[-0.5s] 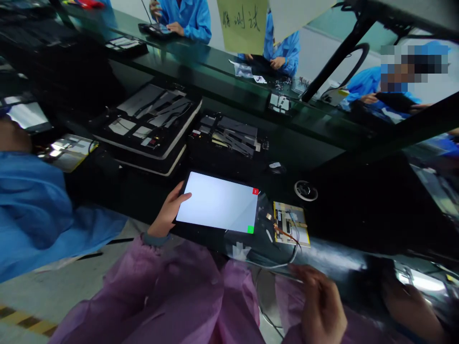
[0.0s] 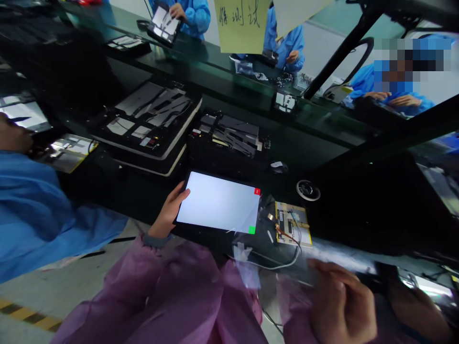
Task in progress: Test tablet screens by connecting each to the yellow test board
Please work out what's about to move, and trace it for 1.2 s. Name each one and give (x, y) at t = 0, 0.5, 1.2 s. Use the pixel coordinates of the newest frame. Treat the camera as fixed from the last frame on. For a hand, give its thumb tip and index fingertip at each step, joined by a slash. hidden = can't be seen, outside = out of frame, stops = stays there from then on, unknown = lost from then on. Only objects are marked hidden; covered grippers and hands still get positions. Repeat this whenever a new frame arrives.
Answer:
left hand: (190, 189)/(186, 182) (179, 184)/(190, 181) (182, 186)/(187, 181)

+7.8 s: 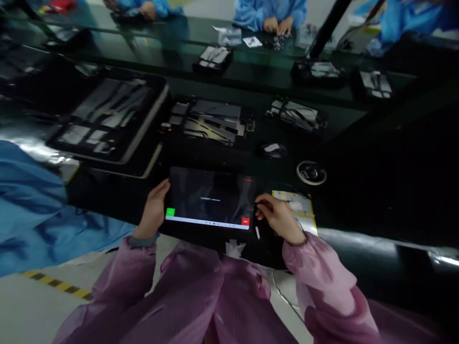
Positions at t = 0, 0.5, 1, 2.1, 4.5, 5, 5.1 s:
black tablet screen assembly: (210, 200) (219, 196) (219, 196) (211, 197) hidden (210, 194) (212, 192)
left hand: (167, 184)/(170, 179) (175, 215)/(166, 174) (174, 215)/(168, 176) (165, 187)/(169, 183) unknown
right hand: (259, 206)/(255, 204) (258, 202)/(258, 200) (257, 203)/(259, 200) (289, 209)/(286, 207) (299, 208)/(293, 202) stops

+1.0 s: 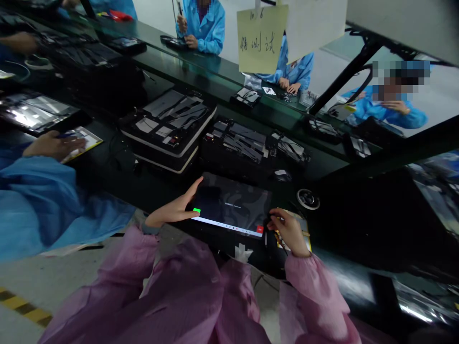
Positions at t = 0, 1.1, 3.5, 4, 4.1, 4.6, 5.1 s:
black tablet screen assembly: (231, 205) (221, 206) hidden (221, 202) (223, 201) stops
left hand: (201, 213)/(200, 177) (193, 186)/(193, 184) unknown
right hand: (270, 215)/(269, 214) (294, 225)/(292, 224) (299, 227)/(293, 222) (300, 229)/(293, 222) (300, 229)/(293, 222) (299, 229)/(293, 222) (299, 227)/(294, 218)

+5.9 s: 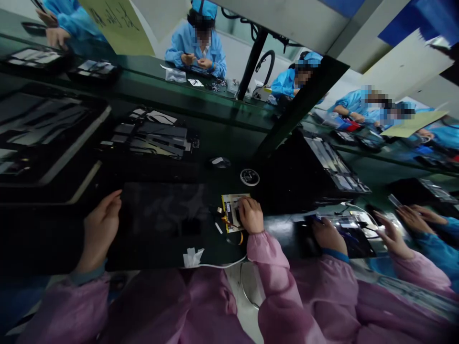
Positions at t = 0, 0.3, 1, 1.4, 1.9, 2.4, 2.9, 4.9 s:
black tablet screen assembly: (167, 209) (167, 211) (167, 211) (167, 211) (167, 211) (179, 210) (173, 213) (162, 141)
right hand: (242, 207)/(234, 201) (250, 231)/(236, 219) (230, 238)/(225, 234) (237, 239)/(227, 239) (228, 212)/(229, 210) (217, 205)/(214, 200) (219, 207)/(220, 203) unknown

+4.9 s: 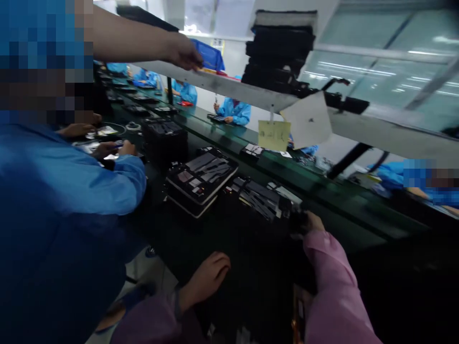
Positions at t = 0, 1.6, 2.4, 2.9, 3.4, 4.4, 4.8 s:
black tablet screen assembly: (285, 195) (270, 190) (277, 309) hidden hidden (230, 283) (229, 283)
left hand: (226, 269)/(232, 271) (243, 223)/(247, 212) (248, 307)/(250, 284) unknown

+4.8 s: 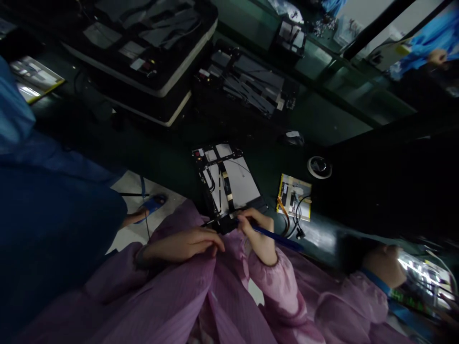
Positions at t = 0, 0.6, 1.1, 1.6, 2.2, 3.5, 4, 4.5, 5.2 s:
black tablet screen assembly: (247, 81) (254, 82) (260, 76) (273, 63) (254, 86) (254, 85) (252, 81) (265, 67) (255, 83)
black tablet screen assembly: (226, 183) (237, 186) stops
blue pen: (273, 236) (348, 83) (385, 99) (329, 101) (328, 129) (313, 131) (328, 121) (310, 126) (310, 139)
left hand: (213, 243)/(224, 252) (261, 127)/(264, 115) (263, 119)/(269, 104) (272, 100)/(275, 81) (257, 135)/(267, 114) (261, 136)/(271, 109) (257, 135)/(273, 107) (264, 128)/(281, 89) (259, 138)/(278, 107)
right hand: (247, 218)/(247, 222) (291, 97)/(287, 114) (332, 96)/(320, 113) (280, 116)/(286, 126) (293, 125)/(290, 123) (290, 126)/(288, 123) (295, 118)/(293, 118) (273, 128)/(274, 138) (285, 130)/(281, 133)

